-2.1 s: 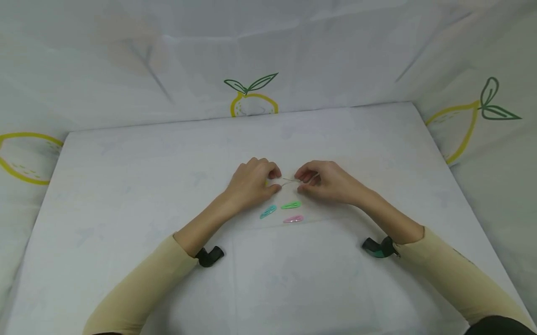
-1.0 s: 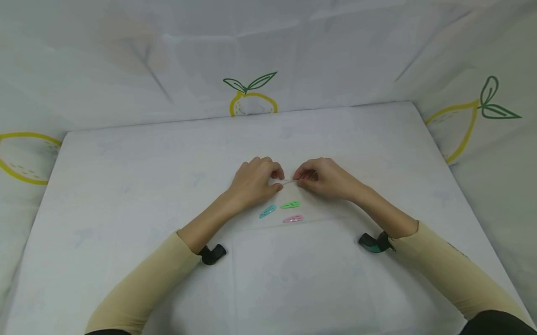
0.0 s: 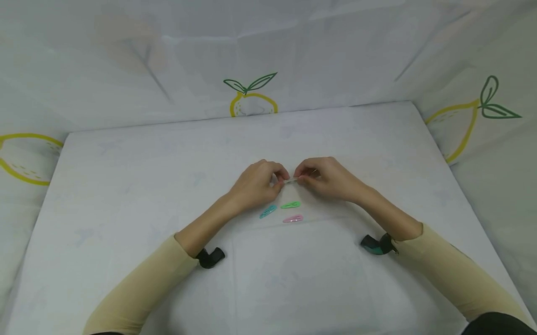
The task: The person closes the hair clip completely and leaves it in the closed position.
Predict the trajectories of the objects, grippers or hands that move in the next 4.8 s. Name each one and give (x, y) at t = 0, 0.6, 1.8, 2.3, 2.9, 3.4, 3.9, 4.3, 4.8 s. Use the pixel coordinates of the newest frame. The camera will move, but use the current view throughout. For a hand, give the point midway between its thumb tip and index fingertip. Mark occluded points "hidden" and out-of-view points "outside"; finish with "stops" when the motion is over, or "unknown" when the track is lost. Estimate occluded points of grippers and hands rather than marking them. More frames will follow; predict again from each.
left hand: (290, 182) (288, 184) (293, 183) (291, 182) (289, 181) (287, 182) (285, 187) (284, 191) (285, 192)
right hand: (305, 180) (305, 181) (305, 178) (304, 177) (304, 178) (304, 180) (303, 186) (302, 190) (301, 191)

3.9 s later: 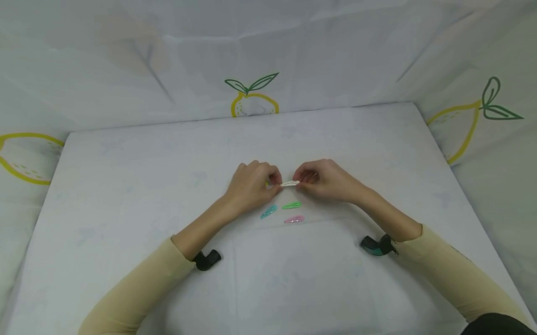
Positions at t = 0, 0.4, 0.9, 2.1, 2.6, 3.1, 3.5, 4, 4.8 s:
left hand: (286, 187) (285, 192) (286, 193) (286, 193) (281, 186) (269, 176) (265, 173) (262, 173) (262, 177)
right hand: (304, 186) (303, 191) (302, 192) (301, 191) (297, 187) (287, 184) (278, 182) (272, 181) (271, 181)

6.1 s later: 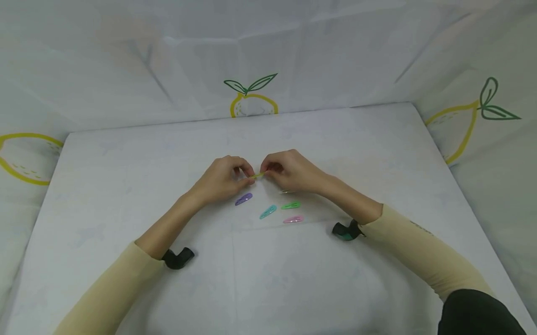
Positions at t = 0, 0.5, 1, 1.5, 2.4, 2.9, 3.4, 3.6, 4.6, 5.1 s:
yellow hair clip: (258, 176) (259, 175) (261, 177) (261, 178) (260, 176) (262, 176) (262, 178) (263, 180) (264, 186) (264, 190)
left hand: (259, 181) (260, 182) (261, 184) (261, 184) (261, 182) (261, 181) (262, 184) (262, 186) (262, 192) (262, 194)
right hand: (272, 175) (273, 175) (274, 177) (275, 178) (275, 175) (275, 177) (276, 180) (277, 181) (279, 189) (279, 191)

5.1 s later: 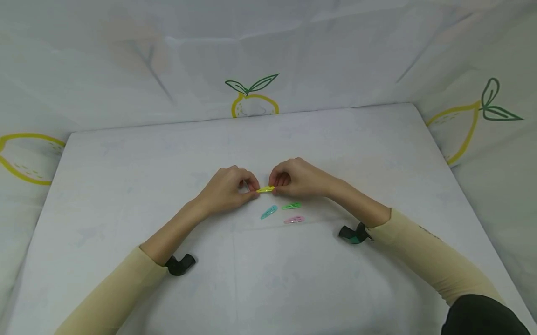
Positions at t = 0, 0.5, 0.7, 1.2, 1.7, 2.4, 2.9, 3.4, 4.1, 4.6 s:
left hand: (263, 194) (263, 194) (263, 195) (263, 194) (263, 194) (262, 194) (263, 194) (263, 196) (265, 198) (268, 206)
right hand: (280, 191) (280, 193) (280, 193) (280, 193) (280, 192) (279, 193) (279, 192) (279, 192) (280, 197) (278, 204)

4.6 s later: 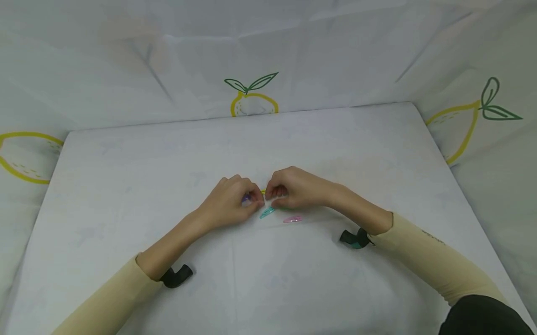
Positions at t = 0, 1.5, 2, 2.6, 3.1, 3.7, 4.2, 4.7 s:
light blue hair clip: (268, 212) (266, 214) (267, 215) (266, 212) (267, 206) (264, 197) stops
left hand: (267, 205) (269, 221) (269, 221) (267, 217) (265, 210) (261, 201) stops

